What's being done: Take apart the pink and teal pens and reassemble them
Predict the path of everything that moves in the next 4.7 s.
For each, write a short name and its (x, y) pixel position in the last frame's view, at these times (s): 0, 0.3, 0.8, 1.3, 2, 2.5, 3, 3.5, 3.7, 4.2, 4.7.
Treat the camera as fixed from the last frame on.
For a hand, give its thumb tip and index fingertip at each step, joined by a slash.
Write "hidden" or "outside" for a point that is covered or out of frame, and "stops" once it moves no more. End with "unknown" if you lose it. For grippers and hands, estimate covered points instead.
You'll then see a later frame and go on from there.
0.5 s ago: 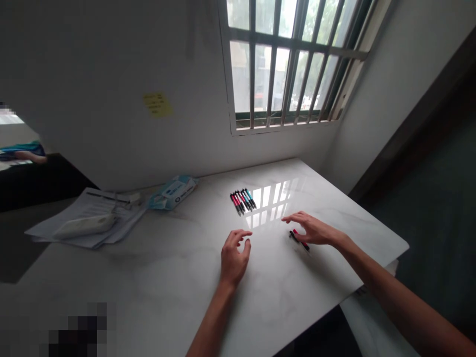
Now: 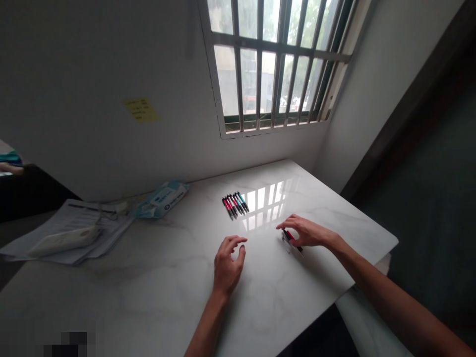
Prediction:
pink pen: (292, 238) (292, 238) (292, 238) (292, 238) (292, 238) (292, 238) (292, 238) (292, 238) (292, 238) (293, 236) (261, 260)
black pen grip section: (286, 236) (268, 243) (250, 247) (253, 251) (254, 254) (253, 254) (253, 255) (262, 250) (257, 249) (249, 244) (254, 247)
left hand: (243, 245)/(248, 242) (256, 247)/(254, 238) (256, 248)/(252, 248) (257, 251)/(257, 250) (260, 253)/(260, 252) (260, 255)/(260, 253) (263, 255)/(261, 256) (262, 251)/(256, 242) (254, 245)/(251, 239) (252, 244)/(246, 237) (263, 251)/(259, 247)
right hand: (293, 240)/(276, 228) (274, 253)/(261, 235) (284, 239)/(276, 229) (267, 245)/(265, 236) (261, 252)/(260, 248) (260, 249)/(263, 255) (262, 254)/(264, 259) (267, 253)/(271, 262) (275, 245)/(275, 250) (294, 235)/(292, 231) (263, 255)/(262, 254)

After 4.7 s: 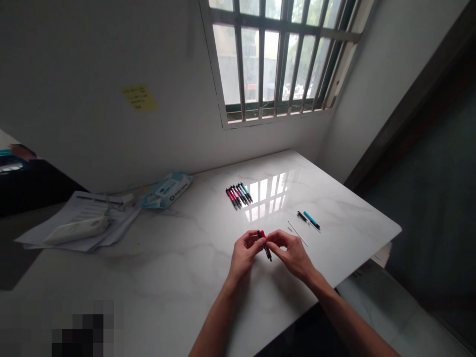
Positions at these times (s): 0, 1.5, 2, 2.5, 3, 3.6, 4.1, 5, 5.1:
pink pen: (266, 246) (262, 240) (263, 240) (263, 241) (258, 236) (250, 234) (248, 233) (251, 236) (252, 236)
thin ink refill: (297, 233) (297, 233) (292, 223) (283, 222) (267, 227) (260, 222) (258, 222) (263, 224) (264, 224)
left hand: (267, 239)/(263, 235) (268, 242)/(270, 239) (268, 243)/(270, 238) (269, 242)/(270, 239) (266, 239)/(264, 235) (256, 234)/(255, 231) (253, 234)/(253, 230) (257, 236)/(258, 232) (257, 236)/(258, 233)
right hand: (267, 242)/(266, 242) (295, 232)/(294, 229) (301, 228)/(300, 232) (276, 229)/(278, 230) (288, 225)/(286, 224) (287, 227)/(278, 225) (281, 219)/(273, 219) (268, 215)/(268, 211) (270, 213)/(270, 209)

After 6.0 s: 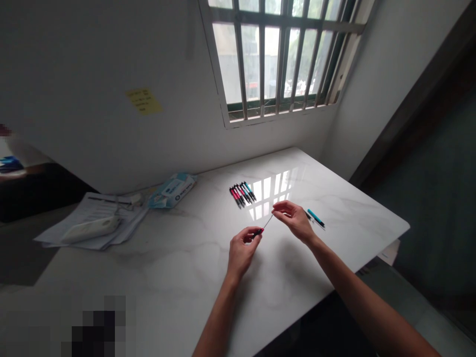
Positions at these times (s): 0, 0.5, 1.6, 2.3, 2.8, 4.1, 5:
pink pen: (257, 233) (256, 234) (237, 231) (233, 229) (234, 230) (243, 232) (248, 229)
black pen grip section: hidden hidden hidden (261, 216) (262, 216) (253, 227) (255, 222)
thin ink refill: (268, 221) (268, 221) (249, 220) (247, 223) (248, 223) hidden hidden
left hand: (261, 234)/(262, 231) (261, 235)/(262, 231) (240, 231)/(244, 227) (235, 232)/(239, 227) (236, 233)/(240, 229) (246, 232)/(250, 230) (247, 228)/(251, 232)
right hand: (273, 213)/(273, 210) (275, 212)/(275, 208) (273, 196)/(270, 194) (263, 219)/(256, 215) (264, 219)/(255, 215) (258, 226)/(258, 227) (260, 220)/(257, 220)

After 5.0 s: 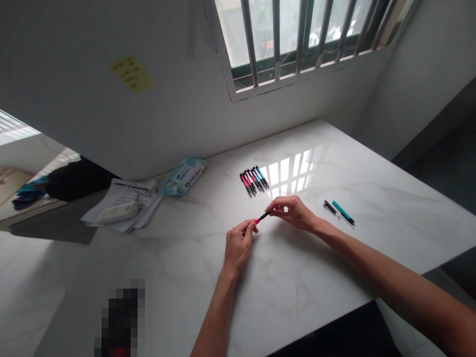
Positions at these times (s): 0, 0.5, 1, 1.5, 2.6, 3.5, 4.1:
black pen grip section: (264, 215) (263, 216) (265, 218) (265, 219) (265, 219) (266, 221) (267, 226)
left hand: (255, 222)/(260, 225) (256, 223)/(258, 222) (257, 224)/(260, 222) (258, 225)/(260, 223) (260, 225)/(262, 223) (260, 225)/(261, 224) (244, 223)/(247, 214)
right hand: (270, 213)/(267, 213) (269, 216)/(267, 214) (268, 216)/(271, 220) (269, 215)/(272, 221) (268, 216)/(274, 219) (268, 216)/(275, 220) (270, 228)/(266, 228)

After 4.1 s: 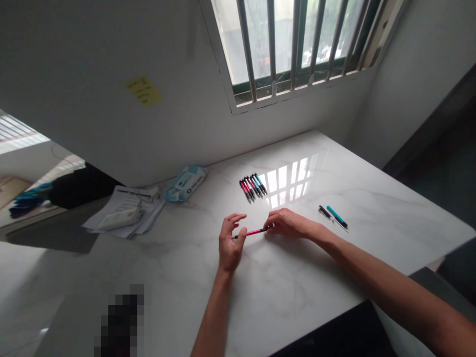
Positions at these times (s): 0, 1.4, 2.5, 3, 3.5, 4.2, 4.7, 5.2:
pink pen: (253, 232) (262, 182) stops
black pen grip section: (265, 229) (266, 189) stops
black pen grip section: (324, 211) (324, 211) (293, 222) (267, 234) (268, 232) (270, 233) stops
left hand: (244, 227)/(246, 218) (254, 235)/(263, 225) (271, 233)/(269, 226) (275, 235)/(268, 233) (272, 234)/(273, 231) (274, 236)/(274, 234) stops
right hand: (268, 232)/(265, 232) (321, 199)/(309, 188) (295, 231)/(284, 212) (312, 209)/(306, 198) (295, 217)/(295, 212) (278, 236)/(277, 230) (277, 236)/(276, 231) (278, 236)/(278, 237)

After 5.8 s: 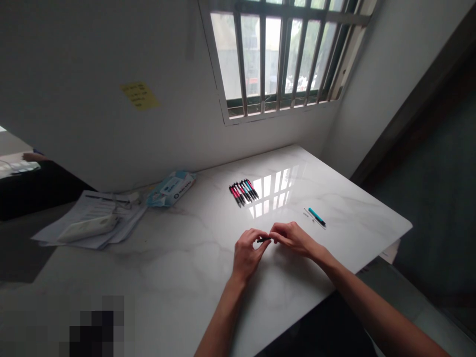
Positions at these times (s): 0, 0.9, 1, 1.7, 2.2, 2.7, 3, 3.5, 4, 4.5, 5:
teal pen barrel: (317, 216) (319, 214) (320, 210) (281, 240) (270, 233) (266, 231) (269, 234) stops
black pen grip section: (263, 239) (252, 227) (253, 227) (266, 234) (258, 229) hidden hidden hidden hidden hidden hidden
thin ink refill: (315, 219) (315, 219) (315, 219) (315, 219) (315, 219) (315, 219) (315, 219) (315, 219) (314, 216) (290, 215) (284, 221)
left hand: (270, 239)/(269, 239) (258, 228)/(254, 218) (260, 229)/(253, 219) (275, 239)/(275, 233) (265, 232)/(264, 225) (265, 234)/(265, 228) (269, 237)/(272, 229) stops
right hand: (270, 235)/(274, 243) (313, 208)/(310, 203) (315, 206)/(310, 201) (271, 236)/(271, 233) (314, 216)/(314, 213) (306, 213)/(303, 213) (280, 228)/(273, 227) (274, 232)/(270, 232) (319, 217)/(318, 218) (287, 219)/(285, 218) (280, 223)/(280, 222)

